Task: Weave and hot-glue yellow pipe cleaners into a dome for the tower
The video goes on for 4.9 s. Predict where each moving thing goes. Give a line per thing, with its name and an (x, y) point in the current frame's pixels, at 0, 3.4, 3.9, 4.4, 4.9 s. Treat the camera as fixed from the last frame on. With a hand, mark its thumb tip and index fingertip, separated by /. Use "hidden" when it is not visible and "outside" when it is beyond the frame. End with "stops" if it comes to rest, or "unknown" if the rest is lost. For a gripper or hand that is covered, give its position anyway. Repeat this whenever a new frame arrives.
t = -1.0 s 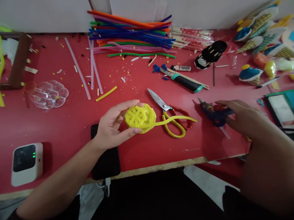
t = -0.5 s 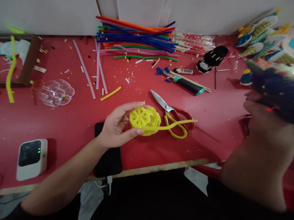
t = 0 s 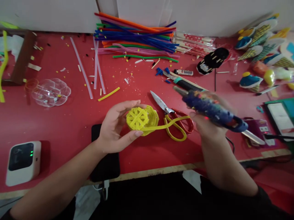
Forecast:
left hand: (142, 136)/(139, 107) (113, 98)/(115, 100) (100, 90)/(102, 88) (121, 141)/(124, 147) (127, 102)/(123, 100)

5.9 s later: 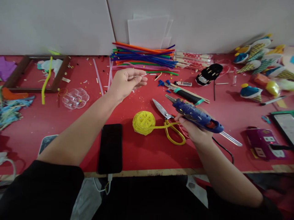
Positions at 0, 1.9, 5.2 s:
blue hot glue gun: (195, 114) (205, 108) hidden
left hand: (140, 80)/(145, 75) (140, 128)/(143, 124) (133, 95)/(128, 95)
right hand: (176, 118)/(178, 118) (183, 114)/(183, 118) unknown

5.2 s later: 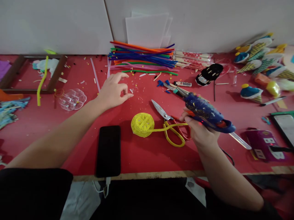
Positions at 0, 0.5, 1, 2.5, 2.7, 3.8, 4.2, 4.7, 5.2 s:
blue hot glue gun: hidden hidden (202, 112) (194, 135) (185, 141) (182, 138) (182, 138) (184, 138) (187, 138)
left hand: (131, 96)/(127, 96) (136, 109)/(134, 113) (150, 138)/(153, 104) (144, 146)/(150, 117) (148, 144)/(151, 116) (148, 142)/(150, 113) (148, 142)/(149, 113) (148, 142)/(149, 112) (147, 142)/(146, 111)

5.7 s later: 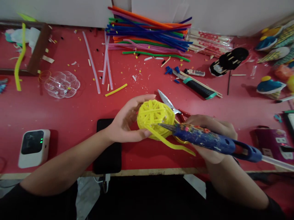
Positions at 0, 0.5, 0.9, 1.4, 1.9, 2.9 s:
left hand: (151, 140)/(156, 101) (148, 138)/(150, 109) (147, 132)/(149, 107) (152, 135)/(153, 109) (152, 135)/(151, 109) (152, 138)/(152, 110)

